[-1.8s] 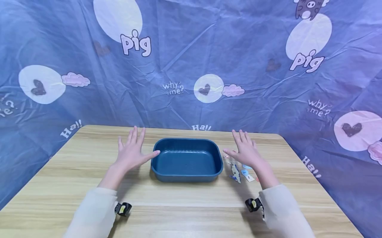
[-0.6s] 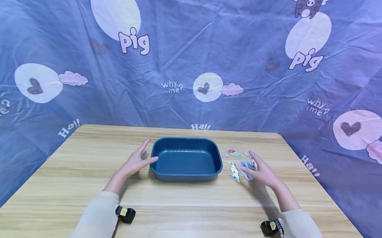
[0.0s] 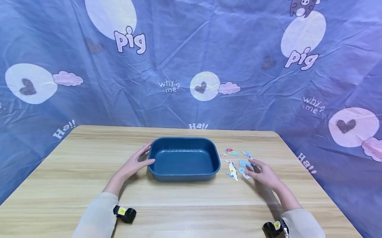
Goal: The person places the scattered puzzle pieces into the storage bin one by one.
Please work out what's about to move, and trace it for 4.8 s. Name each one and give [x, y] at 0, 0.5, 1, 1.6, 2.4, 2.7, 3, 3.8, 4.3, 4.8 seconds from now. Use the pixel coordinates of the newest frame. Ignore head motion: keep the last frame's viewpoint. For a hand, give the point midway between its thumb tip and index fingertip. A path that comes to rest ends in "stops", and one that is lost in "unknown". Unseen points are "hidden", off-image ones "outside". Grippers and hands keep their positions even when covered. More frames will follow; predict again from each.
light blue and white jellyfish puzzle piece: [244, 173] [244, 173] [243, 172] [243, 171] [243, 171] [242, 168] [242, 162] [237, 149] [229, 142] [216, 136]
right hand: [252, 167] [251, 172] [250, 175] [251, 176] [251, 175] [251, 172] [251, 167] [245, 153] [237, 145] [224, 139]

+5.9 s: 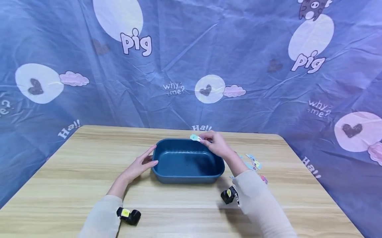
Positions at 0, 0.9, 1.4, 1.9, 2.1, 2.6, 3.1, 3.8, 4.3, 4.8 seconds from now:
light blue and white jellyfish puzzle piece: [196, 138] [176, 143] [169, 148] [167, 151] [167, 151] [168, 153] [168, 155] stops
right hand: [203, 140] [183, 145] [175, 149] [173, 152] [173, 153] [173, 155] [173, 155] [173, 153] [175, 148] [186, 140]

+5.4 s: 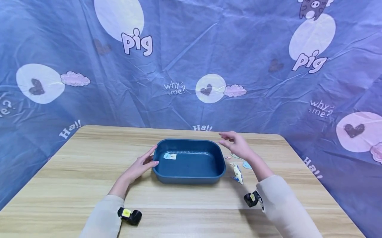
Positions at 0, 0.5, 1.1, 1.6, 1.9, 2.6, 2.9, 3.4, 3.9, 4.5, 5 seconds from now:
red, yellow and green puzzle piece: [236, 155] [236, 155] [236, 155] [236, 155] [236, 155] [235, 154] [235, 154] [235, 155] [234, 154] [237, 149] [233, 143]
right hand: [223, 138] [236, 143] [243, 150] [243, 154] [242, 155] [241, 156] [240, 156] [240, 156] [240, 155] [242, 149] [239, 144]

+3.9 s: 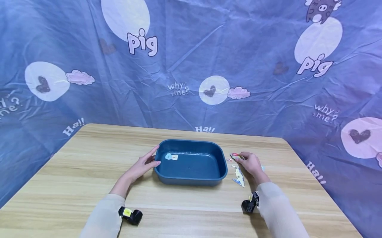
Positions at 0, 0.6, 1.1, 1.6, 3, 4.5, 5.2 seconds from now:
red, yellow and green puzzle piece: [236, 156] [239, 151] [236, 145] [230, 139] [197, 139] [186, 153] [187, 154]
right hand: [242, 157] [244, 151] [241, 146] [234, 139] [200, 140] [190, 155] [191, 157]

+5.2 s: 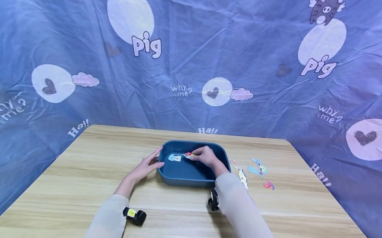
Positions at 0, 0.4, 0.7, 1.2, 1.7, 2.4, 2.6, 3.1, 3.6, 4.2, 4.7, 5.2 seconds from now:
right hand: [193, 158] [194, 159] [194, 159] [194, 159] [194, 159] [194, 156] [194, 154] [199, 149] [214, 143] [239, 144] [256, 153] [265, 165]

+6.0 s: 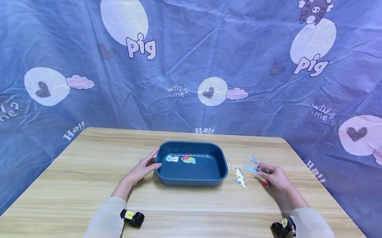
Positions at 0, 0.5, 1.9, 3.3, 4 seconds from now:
light blue whale puzzle piece: [251, 169] [251, 169] [251, 169] [249, 159] [239, 147]
right hand: [263, 170] [263, 172] [262, 174] [259, 162] [250, 152]

